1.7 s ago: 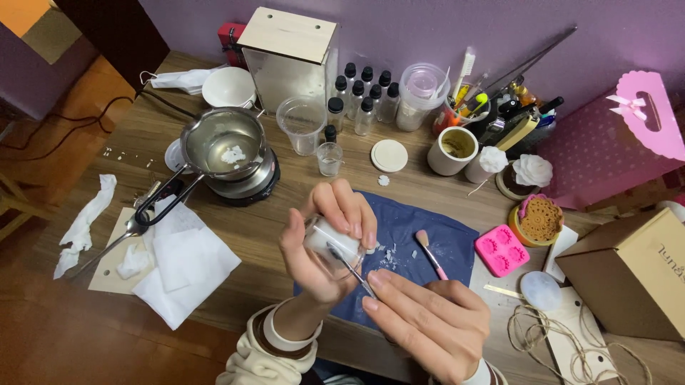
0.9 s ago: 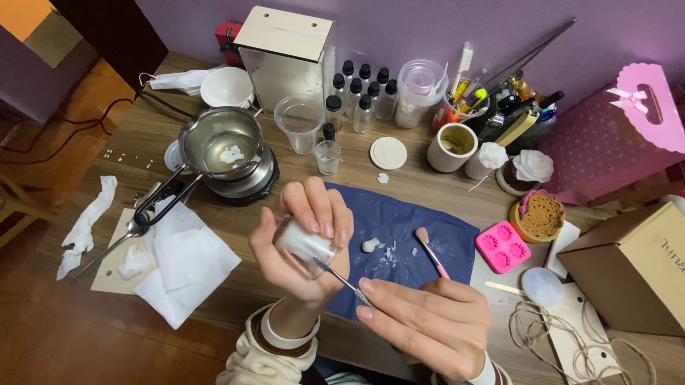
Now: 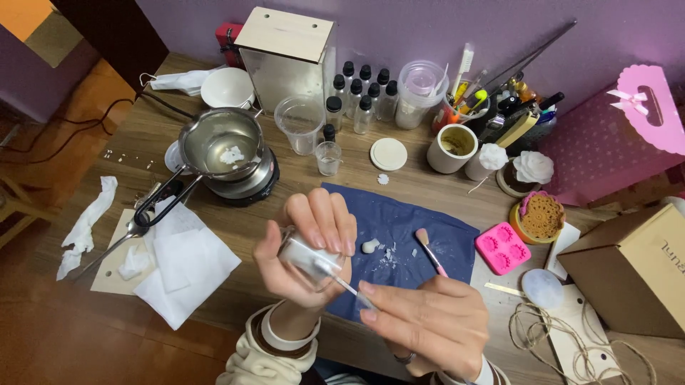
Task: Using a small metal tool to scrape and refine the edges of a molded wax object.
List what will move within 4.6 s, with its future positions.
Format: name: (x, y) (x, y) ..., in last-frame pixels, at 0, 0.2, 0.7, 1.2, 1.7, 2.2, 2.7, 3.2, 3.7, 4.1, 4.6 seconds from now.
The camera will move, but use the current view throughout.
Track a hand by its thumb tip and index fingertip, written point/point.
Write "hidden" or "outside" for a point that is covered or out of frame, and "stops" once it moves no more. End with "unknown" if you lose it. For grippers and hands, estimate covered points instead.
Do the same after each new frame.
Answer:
small clear glass with white wax: (309, 258) (306, 259) (316, 264) (329, 243) (333, 247) (324, 247) (335, 245) (333, 252) (336, 252) (333, 249) (328, 248)
left hand: (269, 221)/(315, 246) (264, 223)/(313, 250) (269, 233)/(326, 258) (272, 212)/(334, 223) (294, 204)/(339, 227) (282, 203)/(330, 229) (298, 204)/(338, 226) (288, 209)/(333, 235) (296, 212)/(337, 234) (292, 208)/(334, 233) (284, 210)/(328, 230)
right hand: (403, 336)/(363, 313) (389, 324)/(360, 311) (396, 329)/(364, 313) (393, 316)/(366, 301) (384, 313)/(363, 300) (388, 314)/(358, 303) (381, 307)/(361, 296) (389, 308)/(363, 305) (388, 311)/(363, 301) (390, 312)/(364, 301) (389, 311)/(366, 297)

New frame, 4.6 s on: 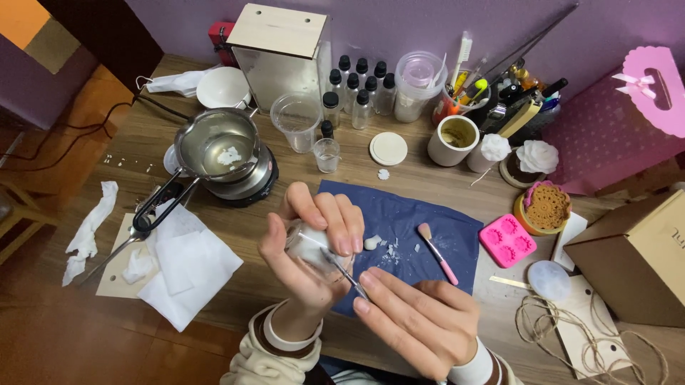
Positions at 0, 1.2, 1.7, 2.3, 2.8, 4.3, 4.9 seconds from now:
small clear glass with white wax: (318, 250) (332, 235) (318, 239) (304, 245) (305, 240) (320, 242) (314, 239)
thin metal sculpting tool: (362, 292) (359, 276) (356, 283) (348, 285) (347, 283) (370, 279) (370, 278)
left hand: (271, 213)/(318, 232) (300, 202)/(332, 220) (289, 212)/(321, 228) (259, 210)/(309, 233) (265, 199)/(308, 227) (291, 199)/(320, 232) (278, 195)/(314, 230)
right hand: (383, 312)/(361, 298) (385, 303)/(359, 281) (378, 308)/(356, 290) (375, 319)/(346, 294) (368, 304)/(346, 288) (382, 295)/(374, 268) (380, 295)/(376, 266)

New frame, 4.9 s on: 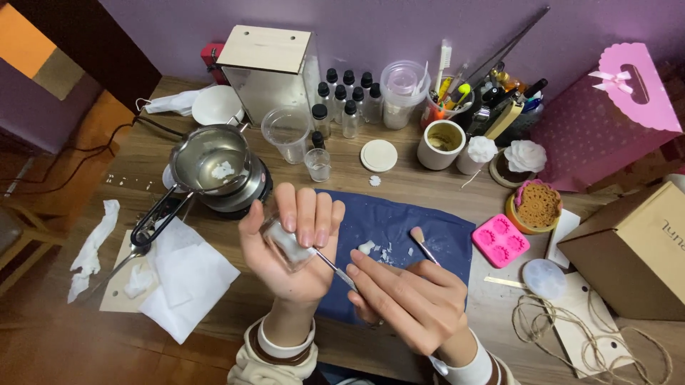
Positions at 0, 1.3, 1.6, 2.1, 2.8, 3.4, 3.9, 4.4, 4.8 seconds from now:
small clear glass with white wax: (289, 243) (325, 247) (319, 242) (326, 237) (313, 243) (315, 235) (318, 238) (310, 222) (312, 232)
thin metal sculpting tool: (346, 278) (361, 284) (363, 286) (360, 275) (361, 283) (350, 273) (353, 274) (356, 268) (350, 270)
left hand: (254, 203)/(290, 234) (293, 221)/(341, 236) (283, 219)/(337, 230) (285, 216)/(339, 228) (271, 222)/(330, 232) (282, 207)/(335, 232) (293, 203)/(338, 231) (257, 196)/(319, 209) (269, 206)/(332, 227)
right hand: (355, 294)/(352, 266) (371, 298)/(368, 273) (372, 299)/(370, 274) (368, 289)/(364, 264) (370, 298)/(365, 271) (357, 290)/(356, 260) (362, 290)/(358, 260) (363, 286)/(363, 258) (357, 288)/(356, 258)

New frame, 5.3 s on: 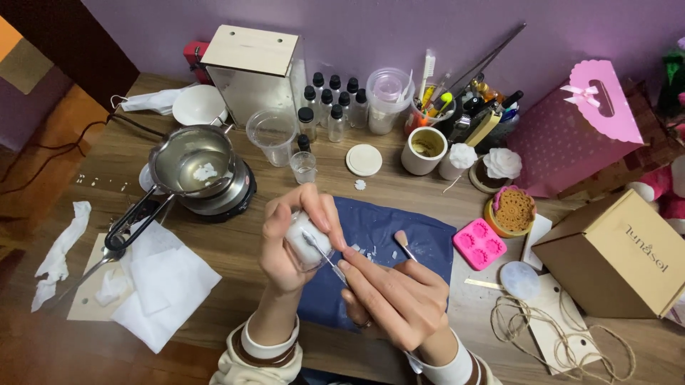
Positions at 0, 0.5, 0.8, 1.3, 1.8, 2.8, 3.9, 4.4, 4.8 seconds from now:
small clear glass with white wax: (308, 238) (311, 236) (311, 223) (306, 221) (321, 228) (307, 224) (315, 241) (308, 242) (316, 234)
left hand: (284, 205)/(325, 230) (286, 204)/(329, 226) (275, 211)/(313, 211) (255, 200)/(315, 209) (295, 211)/(327, 216) (278, 201)/(315, 211) (287, 215)/(325, 226) (282, 214)/(320, 227) (285, 211)/(322, 212)

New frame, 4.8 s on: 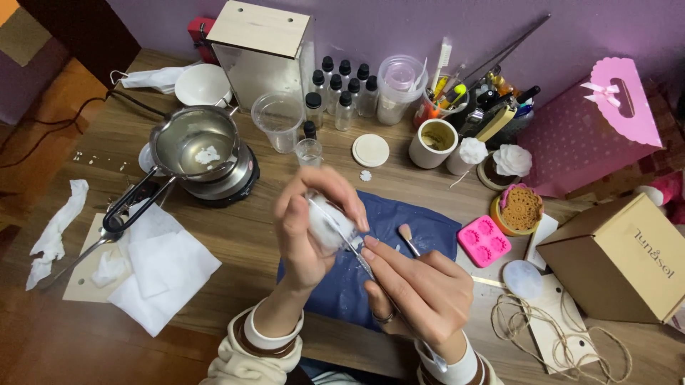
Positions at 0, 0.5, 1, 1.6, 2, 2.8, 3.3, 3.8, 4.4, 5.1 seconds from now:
small clear glass with white wax: (330, 224) (329, 225) (340, 225) (325, 224) (323, 223) (323, 232) (319, 224) (315, 233) (311, 220) (323, 223)
left hand: (299, 198)/(336, 201) (297, 201)/(338, 207) (300, 195)/(354, 214) (306, 189)/(336, 216) (297, 192)/(331, 216) (304, 193)/(337, 222) (297, 213)/(323, 219) (296, 193)/(322, 232) (238, 214)/(317, 203) (296, 192)/(332, 212)

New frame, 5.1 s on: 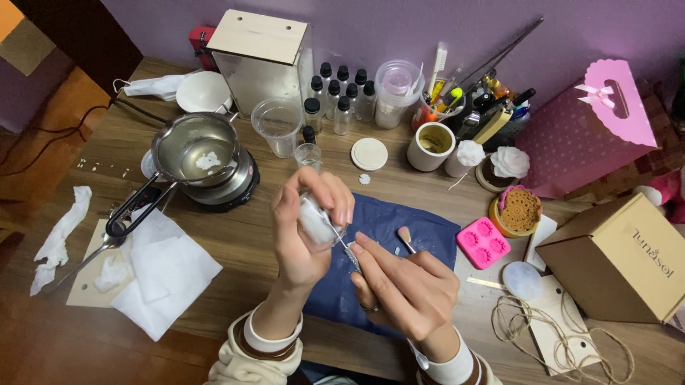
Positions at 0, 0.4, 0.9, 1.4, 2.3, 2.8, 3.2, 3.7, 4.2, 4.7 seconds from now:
small clear glass with white wax: (317, 221) (317, 222) (313, 227) (327, 216) (295, 221) (314, 231) (318, 231) (315, 229) (329, 214) (323, 222)
thin metal sculpting tool: (353, 259) (353, 258) (352, 260) (352, 263) (346, 271) (356, 265) (357, 266) (355, 263) stops
left hand: (290, 191)/(326, 211) (296, 184)/(325, 214) (292, 186)/(324, 216) (292, 202)/(322, 194) (257, 186)/(294, 201) (288, 197)/(320, 216) (294, 195)/(324, 217) (286, 192)/(324, 209) (285, 185)/(338, 199) (299, 194)/(329, 209)
right hand: (358, 277)/(355, 246) (359, 273)/(352, 245) (360, 277)/(352, 249) (360, 281)/(356, 251) (357, 290)/(351, 259) (365, 280)/(355, 255) (365, 278)/(356, 254) (363, 277)/(355, 251) stops

